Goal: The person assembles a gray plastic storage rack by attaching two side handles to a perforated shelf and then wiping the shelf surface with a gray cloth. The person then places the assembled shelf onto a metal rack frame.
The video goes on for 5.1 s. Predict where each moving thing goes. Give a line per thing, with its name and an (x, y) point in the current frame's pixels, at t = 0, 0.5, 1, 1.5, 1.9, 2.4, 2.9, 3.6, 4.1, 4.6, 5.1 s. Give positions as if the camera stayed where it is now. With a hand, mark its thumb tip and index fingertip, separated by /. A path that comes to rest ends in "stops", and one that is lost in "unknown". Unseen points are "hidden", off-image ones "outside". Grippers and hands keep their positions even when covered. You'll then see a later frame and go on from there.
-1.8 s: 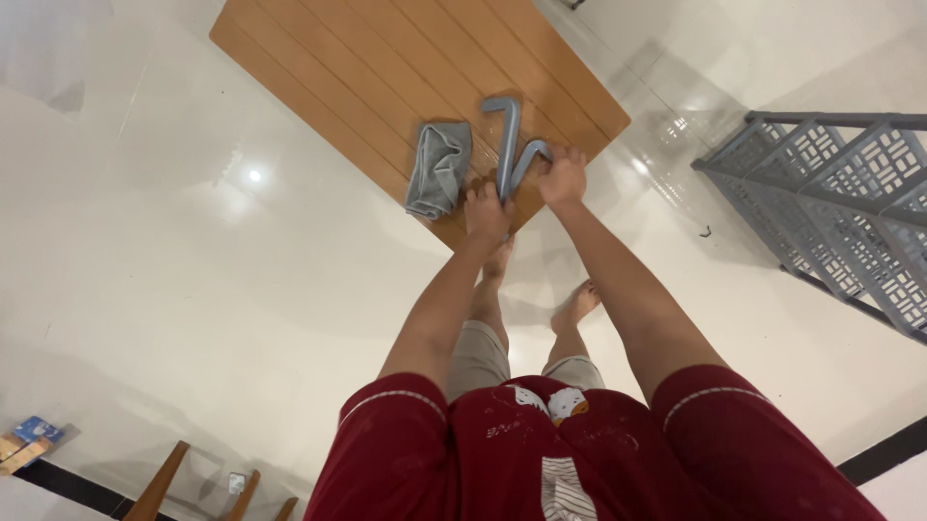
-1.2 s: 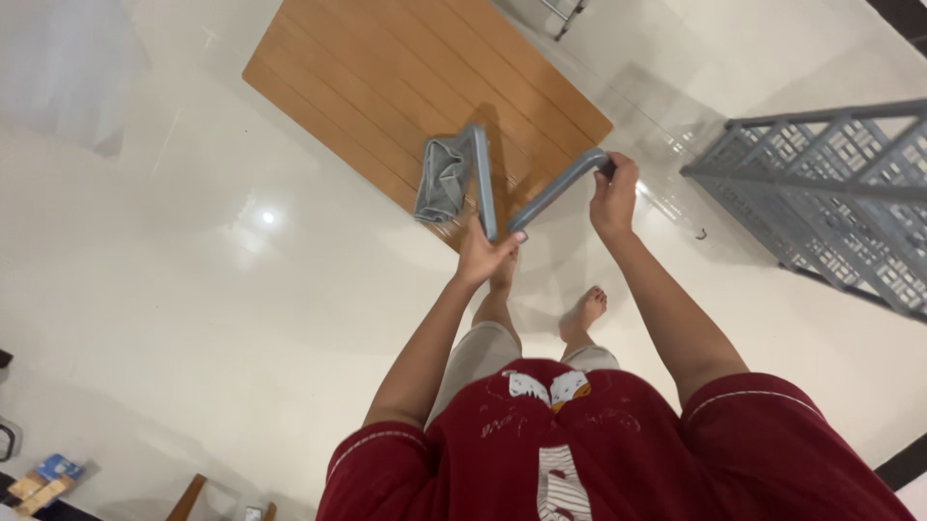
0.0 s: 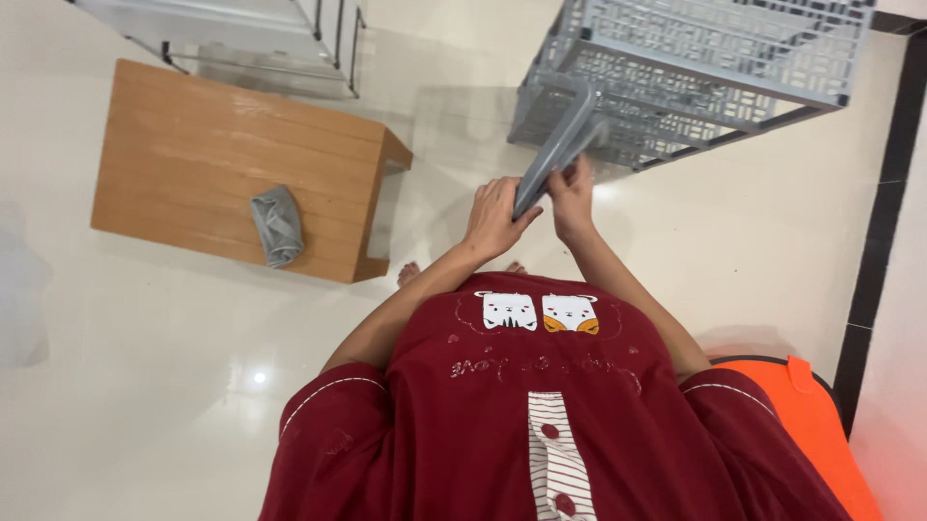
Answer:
gray plastic handle: (553, 148) (612, 127) (615, 118) (604, 107) (588, 91) (570, 40) (606, 31) (589, 47) (593, 47) (598, 47) (594, 39)
gray plastic handle: (571, 155) (670, 118) (647, 119) (632, 138) (707, 153) (681, 107) (772, 101) (738, 95) (739, 103) (737, 98) (738, 92)
left hand: (538, 209)/(523, 181) (578, 171)/(572, 152) (561, 158)/(568, 140) (569, 155)/(560, 137) (536, 107)/(555, 132) (551, 99)/(559, 102) (593, 81)/(592, 87) (585, 91)/(588, 99) (586, 91)/(589, 96) (591, 92)/(596, 98) (589, 88)/(591, 88)
right hand: (555, 159)/(568, 140) (631, 104)/(694, 97) (632, 107)/(655, 102) (597, 135)/(630, 121) (692, 130)/(717, 125) (709, 87)/(681, 96) (800, 74)/(770, 85) (759, 56)/(736, 79) (755, 65)/(737, 89) (744, 69)/(735, 92) (722, 139)/(724, 125)

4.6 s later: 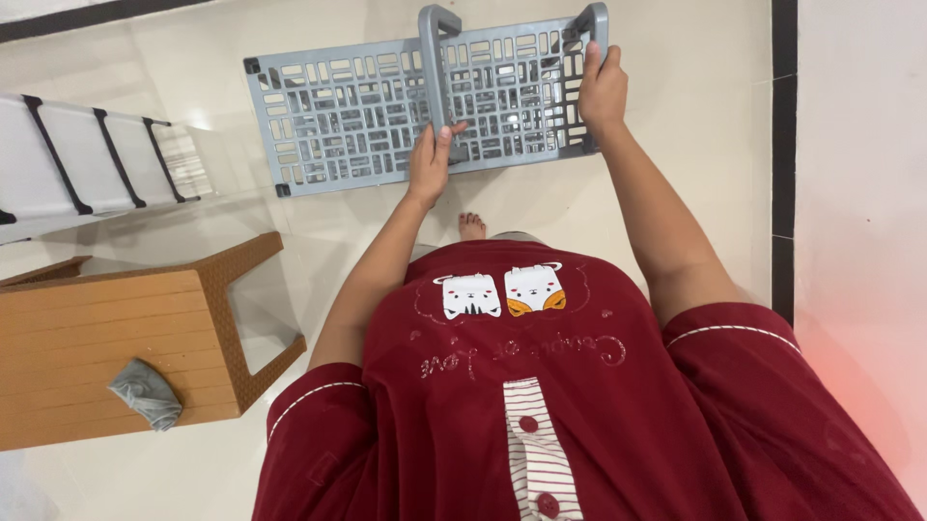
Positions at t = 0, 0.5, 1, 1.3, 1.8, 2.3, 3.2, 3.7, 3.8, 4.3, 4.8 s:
gray plastic handle: (435, 80) (428, 73) (426, 73) (433, 78) (440, 74) (438, 70) (445, 87) (351, 105) (345, 105) (321, 121) (311, 87)
gray plastic handle: (597, 72) (595, 67) (593, 64) (596, 74) (604, 75) (600, 71) (634, 78) stops
left hand: (444, 127)/(457, 124) (440, 124)/(448, 116) (439, 125)/(444, 113) (443, 127)/(448, 117) (448, 125)/(455, 117) (445, 115)/(457, 122) (290, 173)/(283, 156) (327, 181)/(328, 159) (323, 184)/(326, 163) (327, 192)/(319, 166) (316, 124)/(313, 122)
right hand: (591, 45)/(595, 65) (597, 119)/(598, 100) (592, 124)/(591, 114) (622, 28)/(603, 36) outside/(589, 18) outside (456, 46)/(466, 16) (343, 64)/(360, 17) (339, 66)/(354, 20) (306, 72)/(322, 34) unknown

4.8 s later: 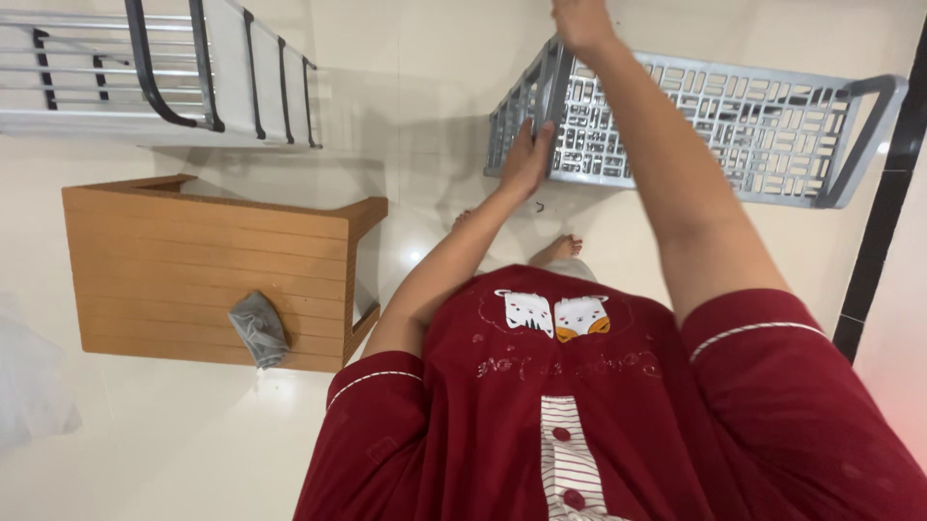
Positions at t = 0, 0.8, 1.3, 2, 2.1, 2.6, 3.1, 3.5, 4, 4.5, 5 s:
gray plastic handle: (547, 90) (584, 34) (604, 68) (589, 94) (575, 93) (568, 92) (547, 95) (545, 80) (420, 410) stops
gray plastic handle: (869, 143) (869, 143) (869, 143) (833, 127) (822, 129) (798, 145) (806, 128) (809, 122) (846, 196) stops
left hand: (548, 125)/(526, 122) (538, 121)/(528, 119) (538, 119)/(524, 113) (497, 13)/(475, 36) (483, 13)/(474, 34) (458, 26)/(460, 48) (435, 50)/(444, 58) (437, 90)/(440, 95) (475, 129)/(452, 108) (462, 263)/(435, 240) (426, 354)/(397, 343)

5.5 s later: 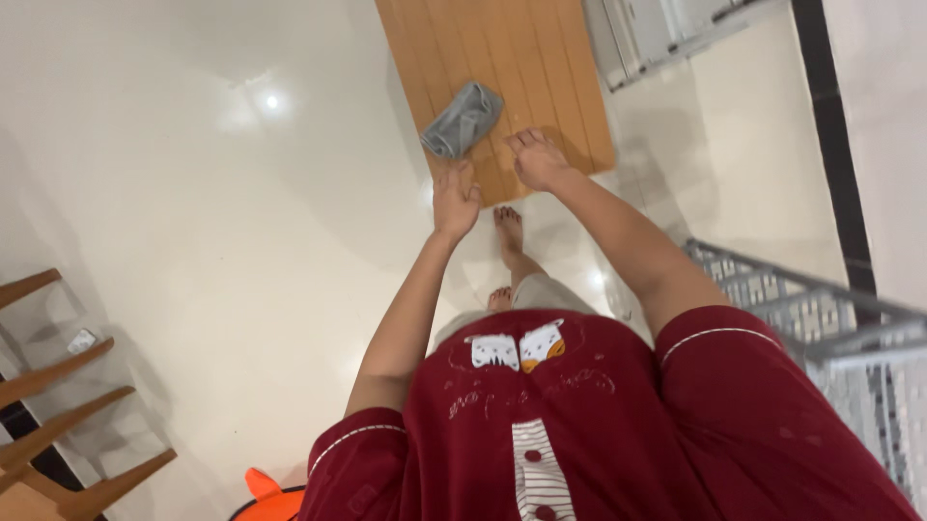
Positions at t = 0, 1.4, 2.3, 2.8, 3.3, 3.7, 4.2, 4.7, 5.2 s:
gray cloth: (462, 122) (588, 84) (688, 87) (788, 114) (792, 150) outside (849, 129) outside (898, 73)
left hand: (476, 187)/(464, 162) (577, 77)/(567, 54) (746, 72)/(740, 39) (768, 108)/(781, 69) (797, 125)/(821, 94) (922, 54)/outside outside outside outside
right hand: (520, 163)/(509, 139) (609, 113)/(646, 71) (778, 77)/(820, 63) (824, 117)/(848, 96) (879, 135)/(881, 128) outside (858, 177)/(891, 183) (871, 125)/outside (842, 116)/(898, 70)

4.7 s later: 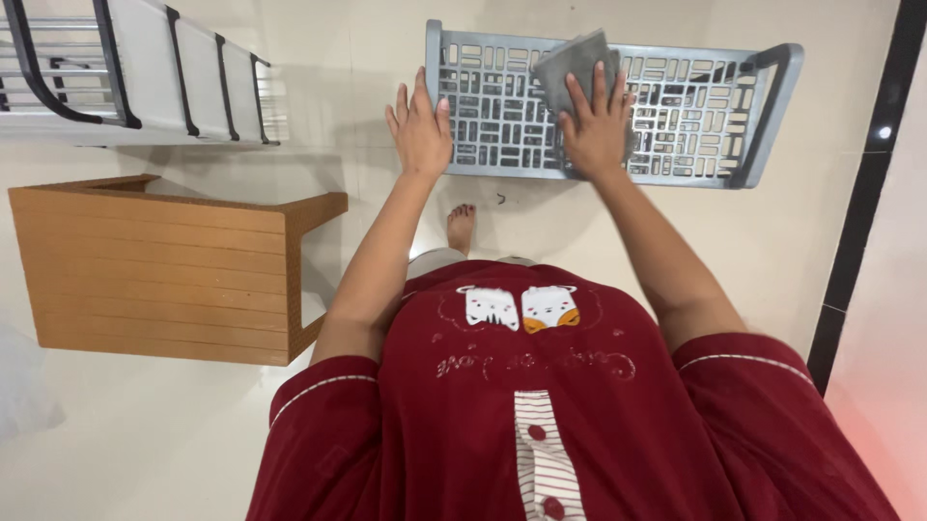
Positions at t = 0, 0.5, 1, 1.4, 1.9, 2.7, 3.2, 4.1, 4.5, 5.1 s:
gray cloth: (579, 80) (534, 85) (520, 98) (660, 140) (487, 144) (478, 128) (544, 98) (677, 206) (655, 188) (491, 202)
left hand: (443, 103)/(419, 73) (444, 107)/(429, 77) (452, 108)/(438, 77) (453, 103)/(439, 73) (450, 100)/(435, 70) (439, 100)/(431, 67) (438, 98)/(428, 66) (463, 96)/(448, 66) (470, 96)/(453, 65) (471, 92)/(455, 58)
right hand: (558, 115)/(565, 78) (542, 125)/(530, 88) (513, 105)/(506, 66) (650, 169)/(645, 146) (497, 180)/(477, 159) (484, 165)/(459, 141) (531, 83)/(531, 46) (695, 205)/(712, 190) (698, 172)/(691, 149) (492, 171)/(481, 160)

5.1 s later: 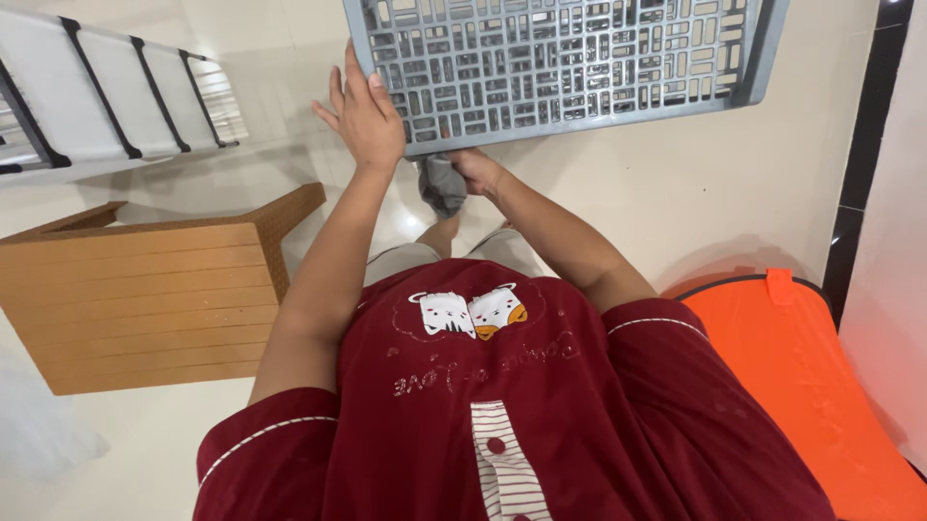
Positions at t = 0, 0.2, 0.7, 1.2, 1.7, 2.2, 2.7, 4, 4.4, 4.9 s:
gray cloth: (442, 184) (469, 176) (646, 180) (584, 126) (601, 110) (609, 113) (602, 133) (622, 125) (603, 154) (613, 150)
left hand: (373, 78)/(350, 43) (369, 75)/(346, 40) (361, 91)/(326, 43) (519, 123)/(530, 81) (524, 129)/(537, 93) stops
right hand: (437, 152)/(425, 141) (472, 137)/(454, 135) (673, 172)/(666, 149) (567, 129)/(578, 97) (589, 116)/(583, 80) (594, 111)/(585, 82) (576, 132)/(570, 103) (577, 110)/(574, 85) (599, 131)/(588, 101) (582, 135)/(584, 105)

